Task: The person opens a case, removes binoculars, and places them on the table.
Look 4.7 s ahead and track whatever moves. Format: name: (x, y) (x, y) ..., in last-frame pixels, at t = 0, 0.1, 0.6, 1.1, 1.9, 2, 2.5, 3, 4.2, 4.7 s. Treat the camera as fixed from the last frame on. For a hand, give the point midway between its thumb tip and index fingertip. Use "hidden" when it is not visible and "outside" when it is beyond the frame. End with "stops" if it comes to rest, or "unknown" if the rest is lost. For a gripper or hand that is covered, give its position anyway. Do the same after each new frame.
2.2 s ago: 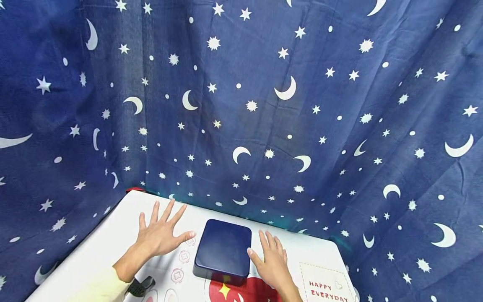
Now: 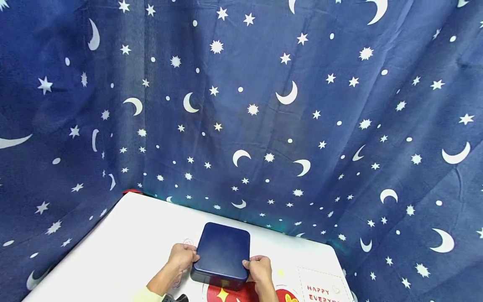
dark blue square tin lid: (223, 250) (223, 250) (225, 244) (217, 240) (200, 235) (197, 235) (188, 236) (180, 234) (165, 233) (160, 233)
left hand: (199, 257) (200, 257) (200, 250) (190, 243) (169, 238) (167, 238) (158, 238) (149, 237) (133, 233) (128, 234)
right hand: (247, 264) (247, 264) (248, 259) (243, 252) (226, 246) (224, 245) (216, 245) (210, 243) (194, 241) (186, 242)

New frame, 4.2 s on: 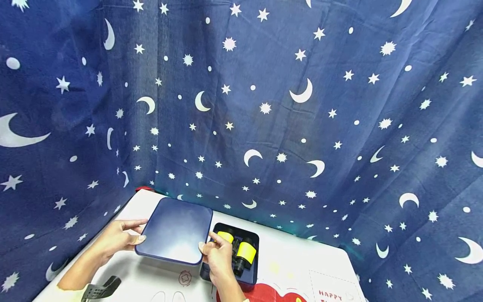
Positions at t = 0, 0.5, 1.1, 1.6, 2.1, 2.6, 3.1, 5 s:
dark blue square tin lid: (176, 231) (171, 231) (168, 237) (165, 239) (162, 240) (158, 244) (156, 247) (154, 251)
left hand: (145, 230) (140, 231) (139, 236) (135, 239) (133, 240) (130, 242) (128, 246) (127, 254)
right hand: (204, 240) (197, 241) (193, 247) (189, 249) (188, 252) (184, 255) (181, 259) (181, 265)

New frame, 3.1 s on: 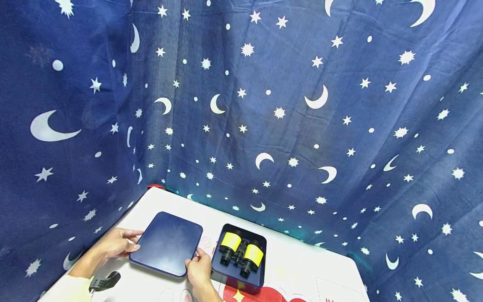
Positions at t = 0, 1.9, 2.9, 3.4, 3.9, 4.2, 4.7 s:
left hand: (140, 241) (139, 250) (187, 238) (216, 254) unknown
right hand: (191, 257) (191, 263) (228, 244) (248, 245) (242, 246) (239, 250) (238, 248)

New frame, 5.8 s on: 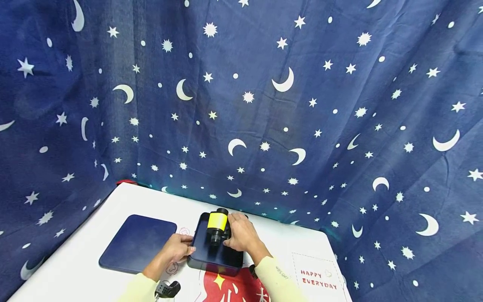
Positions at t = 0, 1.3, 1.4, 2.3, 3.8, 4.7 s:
yellow and black binoculars: (229, 227) (263, 229) (265, 229) (284, 235) (283, 246) (284, 249)
right hand: (227, 232) (261, 231) (263, 232) (283, 238) (282, 250) (283, 253)

